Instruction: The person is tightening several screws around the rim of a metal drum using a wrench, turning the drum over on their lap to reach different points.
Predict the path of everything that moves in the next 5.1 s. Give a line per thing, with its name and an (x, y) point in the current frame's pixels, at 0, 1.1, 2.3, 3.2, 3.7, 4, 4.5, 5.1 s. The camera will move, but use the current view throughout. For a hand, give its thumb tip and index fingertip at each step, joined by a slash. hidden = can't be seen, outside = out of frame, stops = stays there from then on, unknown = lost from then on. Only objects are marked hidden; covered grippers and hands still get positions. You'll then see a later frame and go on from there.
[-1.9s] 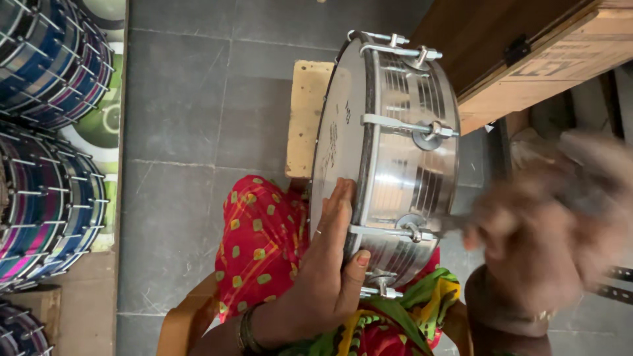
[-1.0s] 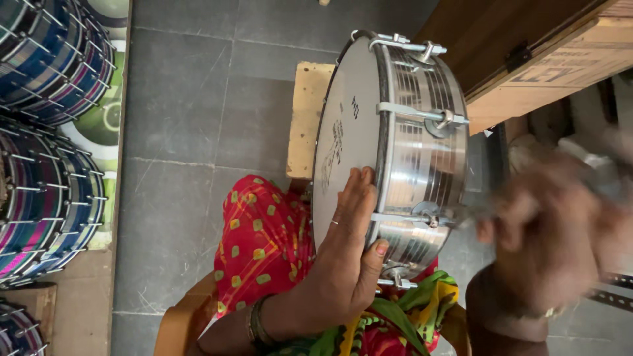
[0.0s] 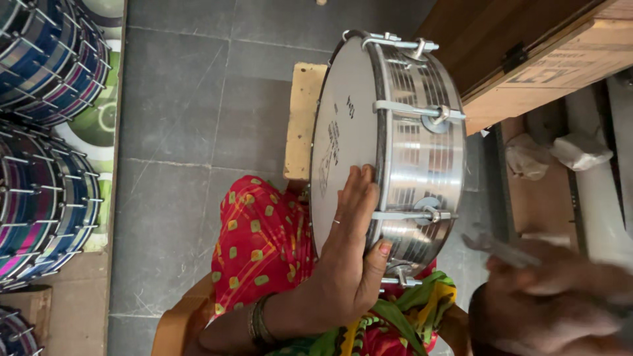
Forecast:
silver metal drum: (388, 159) (390, 154) (389, 161) (381, 154) (370, 161) (378, 168) (362, 174) (367, 158)
steel wrench: (544, 269) (515, 235) (511, 202) (491, 158) hidden hidden hidden hidden
left hand: (384, 245)/(371, 188) (384, 245)/(373, 187) (386, 254)/(374, 193) (387, 234)/(370, 176) (378, 243)/(355, 181) (371, 254)/(361, 191) (368, 267)/(354, 208) (362, 242)/(352, 184)
right hand: (519, 251)/(557, 239) (553, 205)/(554, 181) (542, 175)/(542, 156) (530, 120)/(558, 77) (413, 95)/(422, 83) (361, 105)/(368, 96) (356, 128)/(363, 121) (435, 97)/(436, 95)

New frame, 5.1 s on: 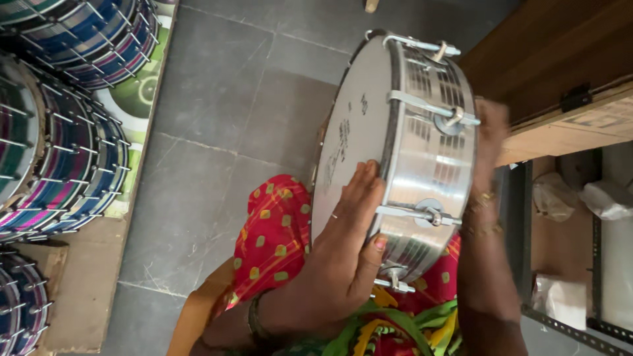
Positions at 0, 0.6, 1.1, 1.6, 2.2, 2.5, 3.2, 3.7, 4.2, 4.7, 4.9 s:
silver metal drum: (394, 158) (399, 151) (395, 149) (386, 150) (392, 151) (396, 148) (395, 145) (394, 147) (397, 146) stops
steel wrench: hidden (535, 264) (528, 232) (517, 257) (512, 172) (507, 175) (522, 185) (507, 260) (500, 158) (528, 227) (509, 169)
left hand: (377, 239)/(376, 181) (385, 235)/(387, 187) (390, 242)/(393, 188) (388, 232)/(387, 178) (389, 233)/(386, 177) (386, 243)/(387, 187) (391, 243)/(387, 185) (389, 239)/(384, 178) (389, 234)/(385, 175) (390, 243)/(387, 182) (389, 241)/(385, 180)
right hand: (461, 115)/(462, 114) (568, 260)/(623, 275) (541, 218)/(538, 212) (533, 233)/(545, 222) (520, 136)/(530, 117) (540, 142)/(544, 125) (548, 170)/(540, 162) (540, 206)/(537, 201) (515, 121)/(509, 99) (560, 222)/(548, 211) (535, 129)/(536, 109)

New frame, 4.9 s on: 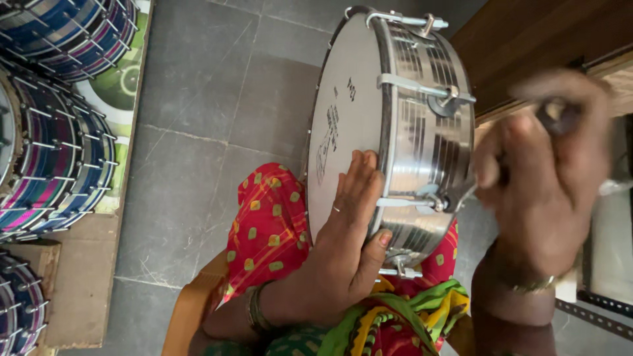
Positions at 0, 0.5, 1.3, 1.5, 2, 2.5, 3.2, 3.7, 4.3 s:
silver metal drum: (391, 140) (389, 141) (385, 141) (389, 141) (389, 154) (382, 182) stops
steel wrench: (504, 158) (511, 251) (508, 241) (521, 216) (498, 173) (551, 219) (459, 92) (454, 105) (474, 106)
left hand: (382, 236)/(376, 174) (382, 238)/(375, 174) (382, 237)/(373, 175) (386, 240)/(378, 176) (377, 205)/(344, 128) (374, 213)/(355, 139) (367, 245)/(341, 166) (371, 249)/(339, 167) (371, 253)/(346, 172)
right hand: (532, 114)/(532, 93) (574, 232)/(581, 213) (585, 245)/(575, 226) (578, 200)/(574, 183) (521, 144)/(525, 127) (601, 198)/(627, 178) (459, 96)/(448, 77) (420, 106)/(423, 94) (441, 107)/(446, 97)

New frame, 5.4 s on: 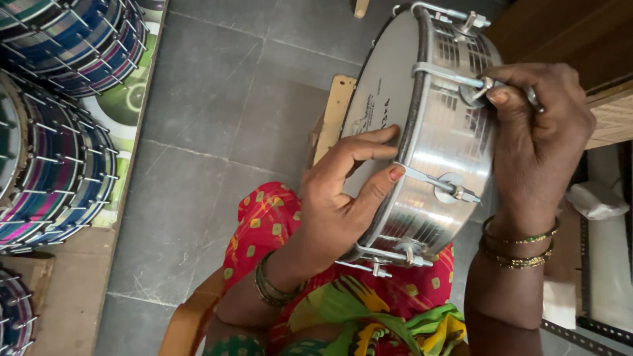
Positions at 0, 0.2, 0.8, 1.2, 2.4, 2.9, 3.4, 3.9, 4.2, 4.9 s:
steel wrench: (529, 96) (529, 93) (534, 95) (535, 101) (597, 220) (539, 233) (520, 150) (505, 239) (506, 140) (508, 145)
left hand: (397, 170)/(388, 151) (397, 191)/(377, 138) (397, 208)/(387, 159) (409, 197)/(399, 147) (401, 193)/(385, 146) (398, 194)/(378, 148) (397, 192)/(381, 147) (394, 193)/(379, 146) (394, 194)/(377, 147) (397, 198)/(381, 150)
right hand: (493, 94)/(493, 84) (494, 89)/(493, 80) (502, 88)/(503, 84) (501, 94)/(502, 86) outside/(616, 211) (569, 253)/(617, 221) (550, 106)/(552, 86) (536, 260)/(525, 248) (539, 103)/(542, 85) (557, 103)/(544, 92)

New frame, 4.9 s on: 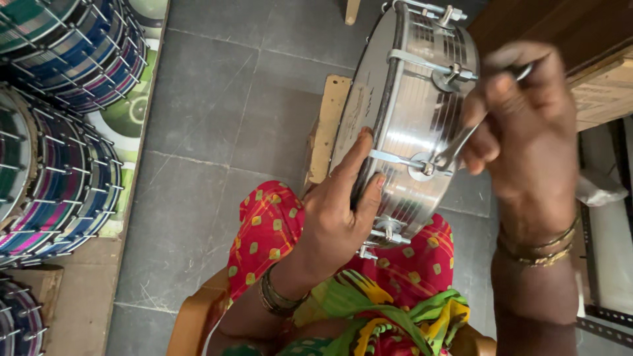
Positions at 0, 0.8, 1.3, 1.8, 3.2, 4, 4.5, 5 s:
steel wrench: (480, 121) (526, 140) (491, 138) (483, 205) (511, 188) (495, 127) (506, 157) (482, 210)
right hand: (519, 76)/(506, 67) (567, 108)/(549, 100) (514, 117)/(517, 104) (501, 191)/(514, 188) (513, 178)/(534, 155) (523, 105)/(527, 85) (497, 151)/(505, 127) (501, 195)/(514, 192)

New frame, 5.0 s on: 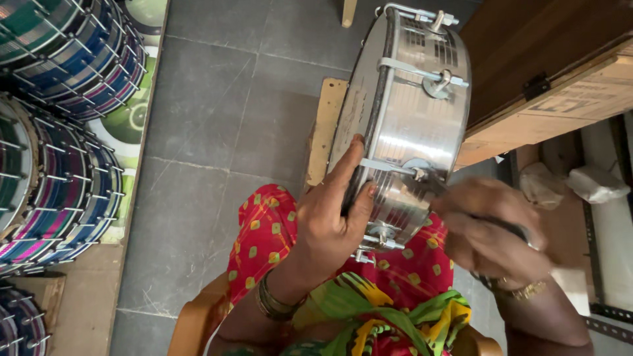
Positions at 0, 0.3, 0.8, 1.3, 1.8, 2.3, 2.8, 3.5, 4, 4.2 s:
steel wrench: (475, 211) (482, 136) (490, 170) (484, 213) (491, 148) (483, 170) (472, 204) (498, 198) (483, 147) (512, 206)
left hand: (372, 184)/(353, 140) (377, 188)/(360, 143) (373, 187)/(354, 141) (374, 187)/(355, 142) (377, 183)/(358, 140) (378, 187)/(358, 143) (377, 188)/(361, 146) (374, 186)/(356, 145) (372, 195)/(357, 152) (369, 193)/(353, 151)
right hand: (494, 196)/(506, 192) (491, 113)/(504, 84) (484, 157)/(507, 129) (514, 217)/(463, 215) (498, 131)/(532, 101) (478, 146)/(498, 122) (478, 206)/(477, 185) (485, 201)/(505, 174) (498, 126)/(492, 110) (527, 204)/(492, 190)

